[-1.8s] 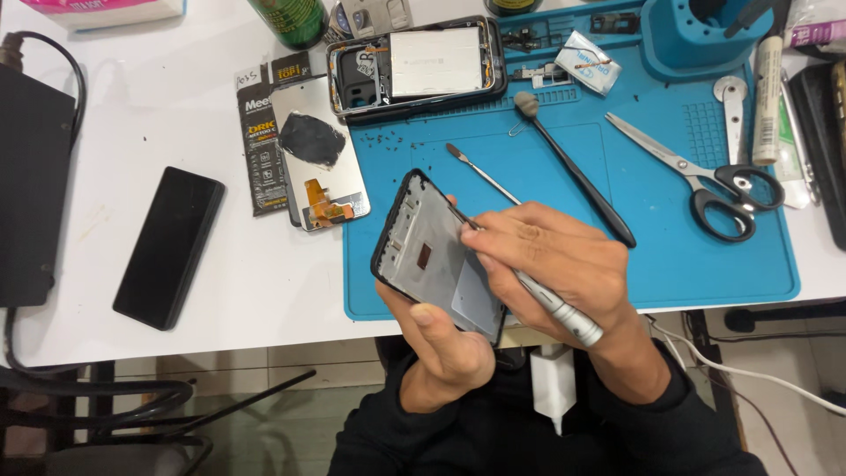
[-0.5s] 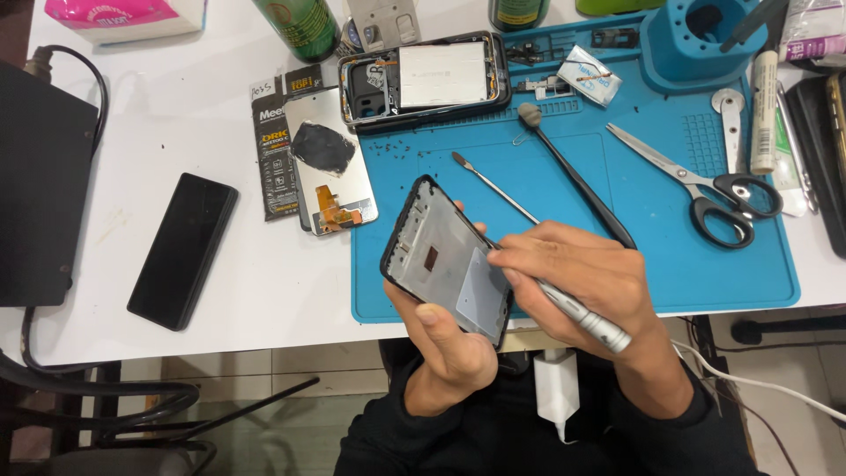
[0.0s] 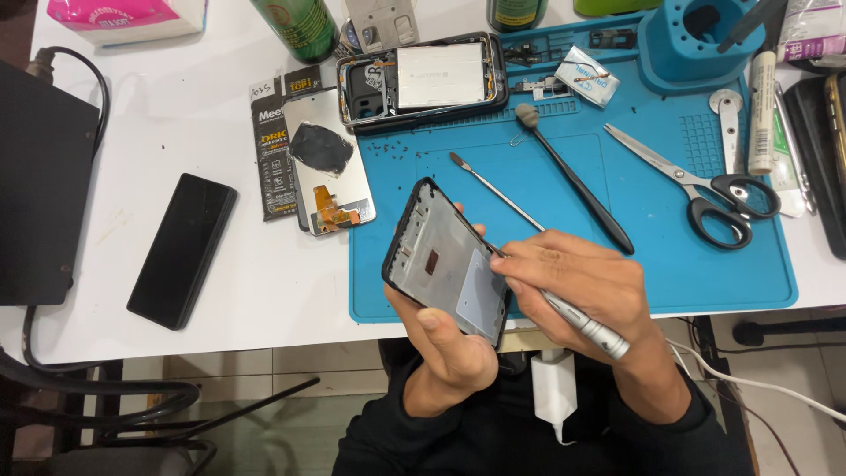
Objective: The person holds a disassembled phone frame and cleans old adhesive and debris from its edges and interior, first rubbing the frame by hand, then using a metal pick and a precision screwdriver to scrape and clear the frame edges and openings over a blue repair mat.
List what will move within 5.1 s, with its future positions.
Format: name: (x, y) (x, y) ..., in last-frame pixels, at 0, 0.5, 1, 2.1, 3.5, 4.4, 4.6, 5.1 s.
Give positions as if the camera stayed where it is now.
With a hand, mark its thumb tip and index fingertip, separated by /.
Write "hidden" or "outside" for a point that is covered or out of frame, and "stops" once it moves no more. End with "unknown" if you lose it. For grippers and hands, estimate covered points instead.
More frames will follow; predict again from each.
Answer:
black-rimmed gray phone frame: (444, 266) (441, 263) (442, 262) (441, 275) (439, 270) (415, 254) stops
silver precision screwdriver: (566, 312) (557, 307) (559, 308) (506, 309) (509, 297) (585, 275) (549, 280) (543, 279)
left hand: (428, 307)/(413, 225) (428, 307)/(413, 227) (425, 306)/(413, 224) (438, 328)/(415, 232) (429, 316)/(406, 230) (363, 295)/(385, 202) (367, 296)/(387, 204) (380, 297)/(389, 210)
right hand: (512, 279)/(503, 253) (507, 282)/(496, 254) (507, 279)/(501, 251) (474, 255)/(483, 238) (475, 248)/(482, 232) (537, 257)/(536, 233) (512, 269)/(513, 228) (506, 270)/(495, 240)

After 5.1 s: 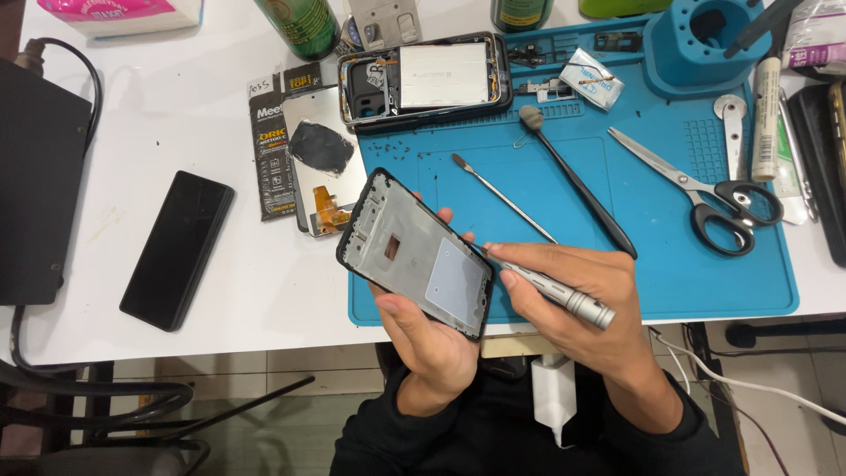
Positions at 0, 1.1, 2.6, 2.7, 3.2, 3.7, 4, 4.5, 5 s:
black-rimmed gray phone frame: (416, 255) (418, 254) (419, 258) (419, 258) (420, 261) (420, 256) (419, 256) (417, 256) (416, 238)
silver precision screwdriver: (545, 284) (545, 286) (572, 297) (572, 297) (572, 296) (573, 291) (574, 301) (572, 286) (567, 294)
left hand: (382, 301)/(390, 212) (384, 300)/(389, 210) (393, 308)/(382, 218) (395, 310)/(383, 219) (396, 314)/(377, 223) (399, 303)/(381, 217) (392, 304)/(385, 216) (388, 302)/(385, 215) (373, 269)/(396, 195)
right hand: (508, 274)/(497, 244) (506, 274)/(496, 246) (531, 285)/(518, 275) (534, 286)/(519, 278) (533, 286)/(521, 281) (536, 281)/(524, 276) (538, 298)/(521, 292) (534, 284)/(519, 284) (528, 297)/(515, 291)

